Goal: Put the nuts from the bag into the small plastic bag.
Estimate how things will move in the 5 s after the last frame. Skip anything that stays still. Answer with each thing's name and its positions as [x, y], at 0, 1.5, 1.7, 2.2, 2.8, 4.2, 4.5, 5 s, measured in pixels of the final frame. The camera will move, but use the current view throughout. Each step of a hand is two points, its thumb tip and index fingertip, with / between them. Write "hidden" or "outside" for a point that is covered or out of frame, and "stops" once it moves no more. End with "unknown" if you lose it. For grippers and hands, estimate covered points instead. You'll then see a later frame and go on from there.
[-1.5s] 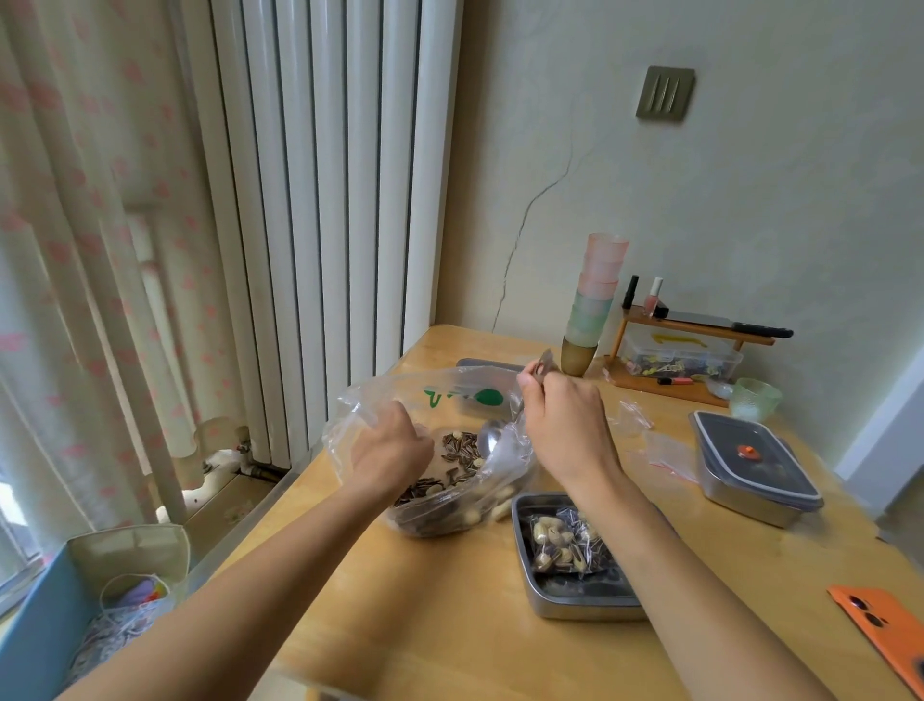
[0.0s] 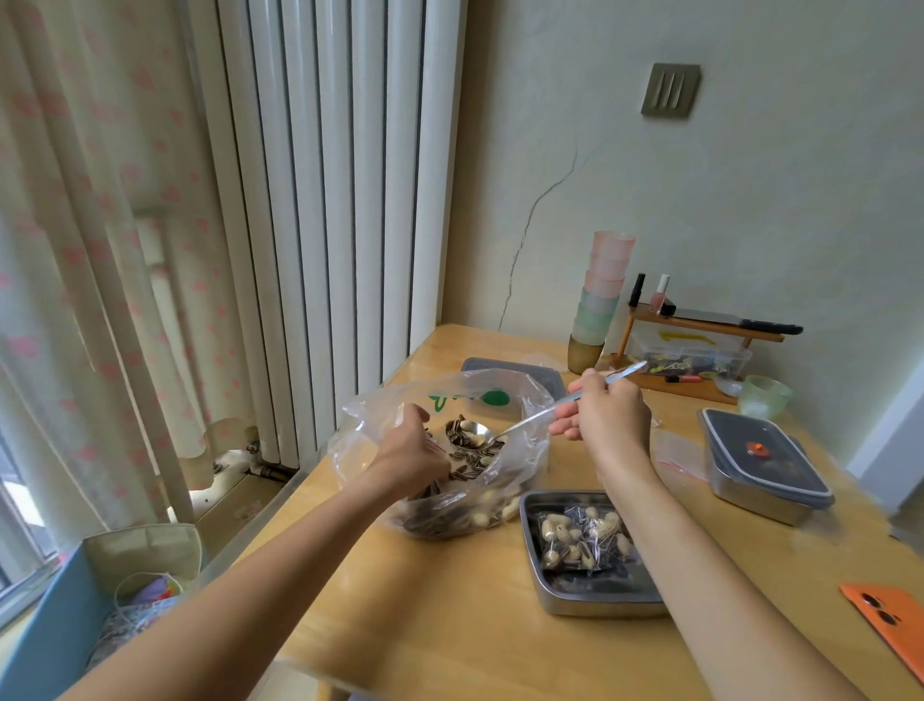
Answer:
metal ladle: [531, 418] [531, 419] [525, 431] [587, 478] stops
small zip bag with red seal: [433, 461] [446, 455] [448, 456] [452, 456] [446, 454] [458, 460] stops
left hand: [439, 470]/[429, 423] [457, 447]/[432, 390] [459, 448]/[442, 402] [466, 453]/[453, 412] [460, 470]/[441, 407] [443, 440]/[448, 436] [455, 437]/[453, 437] [458, 435]/[454, 433]
right hand: [597, 378]/[573, 392] [580, 363]/[563, 388] [564, 406]/[550, 433] [490, 431]/[490, 450] [463, 447]/[458, 451] [476, 444]/[470, 445] [484, 442]/[477, 448] [489, 436]/[480, 442]

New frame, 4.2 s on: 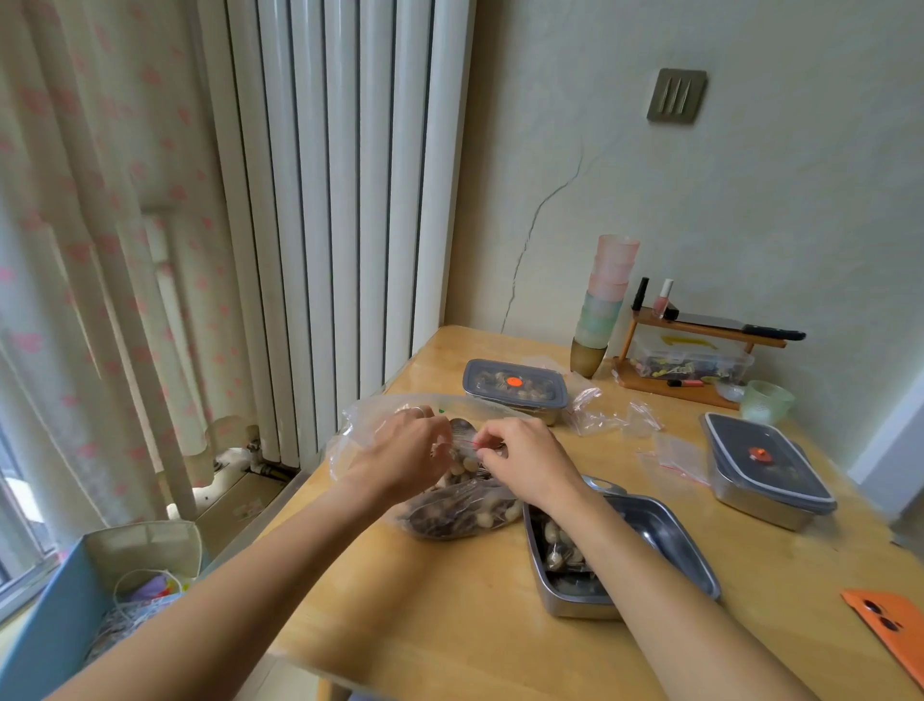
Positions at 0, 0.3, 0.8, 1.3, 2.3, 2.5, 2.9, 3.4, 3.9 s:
left hand: [447, 441]/[451, 437] [459, 438]/[457, 438] [462, 436]/[458, 434] [474, 450]/[461, 446] [487, 432]/[471, 413] stops
right hand: [480, 445]/[474, 446] [488, 444]/[481, 449] [493, 438]/[484, 443] [487, 448]/[484, 454] [497, 432]/[491, 435] stops

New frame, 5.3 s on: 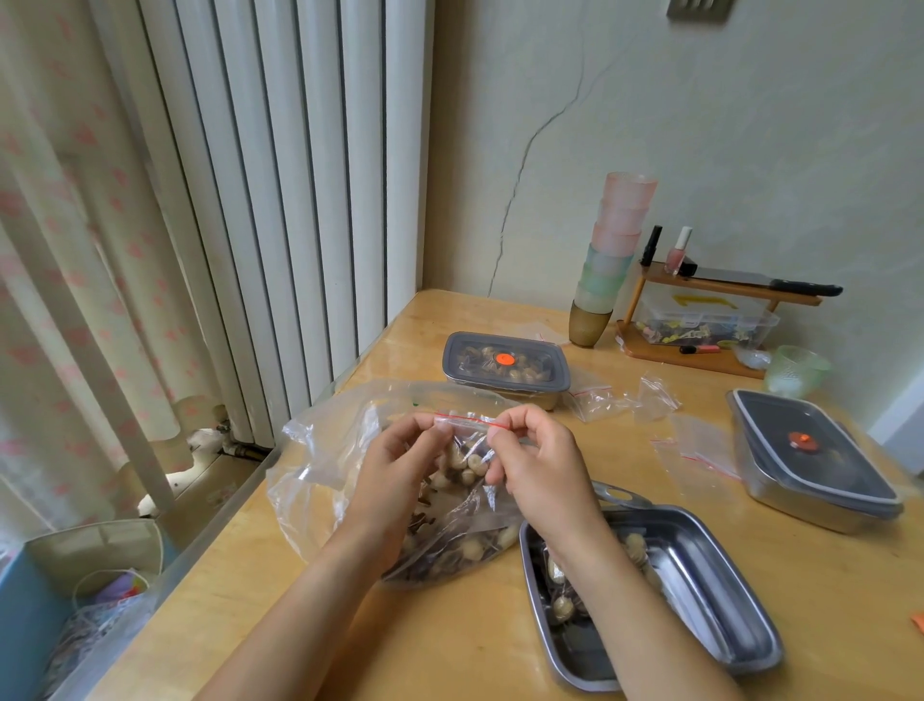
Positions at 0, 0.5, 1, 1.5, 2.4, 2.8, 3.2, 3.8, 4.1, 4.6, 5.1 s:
right hand: [495, 431]/[491, 436] [469, 441]/[469, 447] [468, 436]/[468, 444] [469, 438]/[468, 449] [476, 440]/[476, 451] stops

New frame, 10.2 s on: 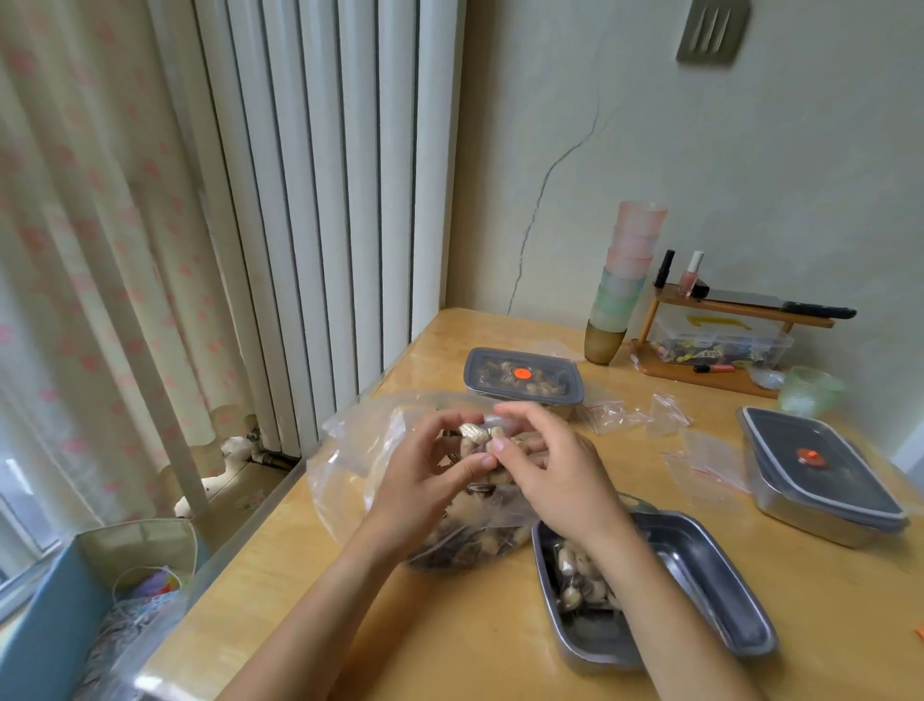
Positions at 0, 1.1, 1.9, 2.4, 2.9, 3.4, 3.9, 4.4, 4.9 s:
small zip bag with red seal: [485, 445] [663, 584] [637, 568] stops
small zip bag with red seal: [716, 458] [716, 458] [696, 462] [687, 455] [500, 478] [455, 457] [465, 462] [463, 466] [461, 473]
left hand: [492, 456]/[480, 421] [619, 580]/[607, 520] [604, 520]/[598, 521] [494, 462]/[504, 470] [491, 464]/[493, 421] [443, 434]/[436, 450] [448, 442]/[453, 460] [452, 444]/[459, 466] [455, 447]/[457, 469]
right hand: [494, 437]/[492, 409] [690, 563]/[676, 550] [689, 462]/[694, 468] [714, 454]/[713, 452] [485, 448]/[492, 450] [468, 451]/[463, 454] [464, 445]/[474, 453] stops

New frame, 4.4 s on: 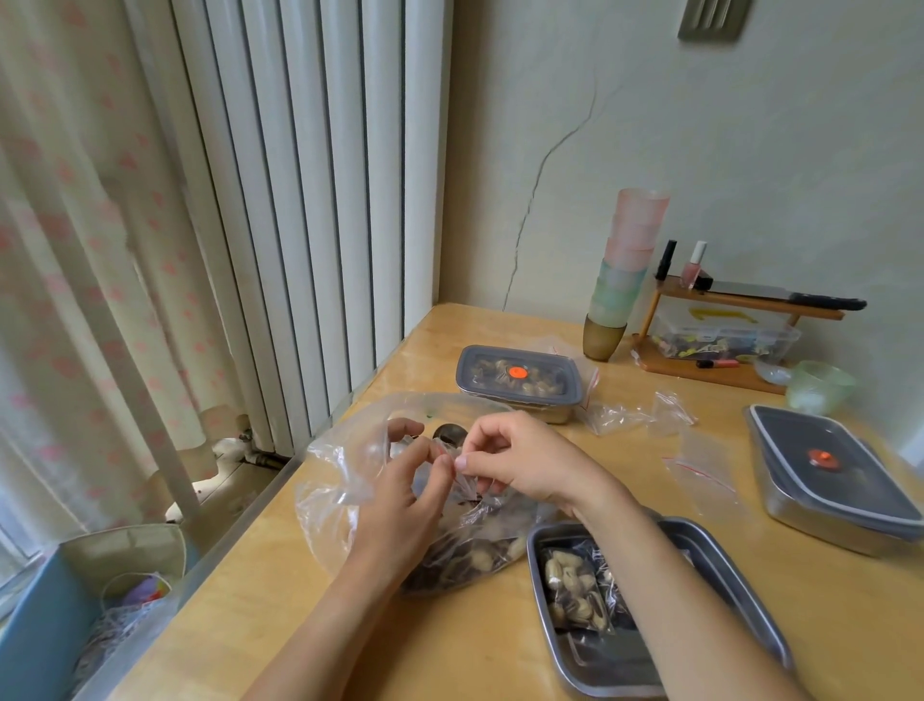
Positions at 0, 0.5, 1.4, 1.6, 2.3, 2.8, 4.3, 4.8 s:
metal ladle: [450, 437] [450, 437] [450, 437] [450, 437] [450, 437] [450, 437] [502, 442] [518, 409]
large clear plastic bag of nuts: [422, 494] [422, 494] [422, 494] [422, 494] [422, 494] [422, 494] [426, 491] [456, 455]
small zip bag with red seal: [453, 476] [452, 483] [429, 482] [429, 465] [438, 464] [442, 479] [404, 540] [434, 430]
left hand: [441, 453]/[449, 476] [445, 455]/[446, 480] [419, 447]/[417, 473] [454, 471]/[436, 436] [471, 478]/[451, 444] [471, 477]/[457, 466] [413, 620]/[415, 550] [420, 437]/[441, 433]
right hand: [456, 462]/[465, 465] [454, 457]/[461, 467] [438, 487]/[447, 482] [439, 450]/[446, 466] [446, 446]/[435, 440] [462, 452]/[450, 453] [490, 384]/[514, 434] [507, 369]/[519, 423]

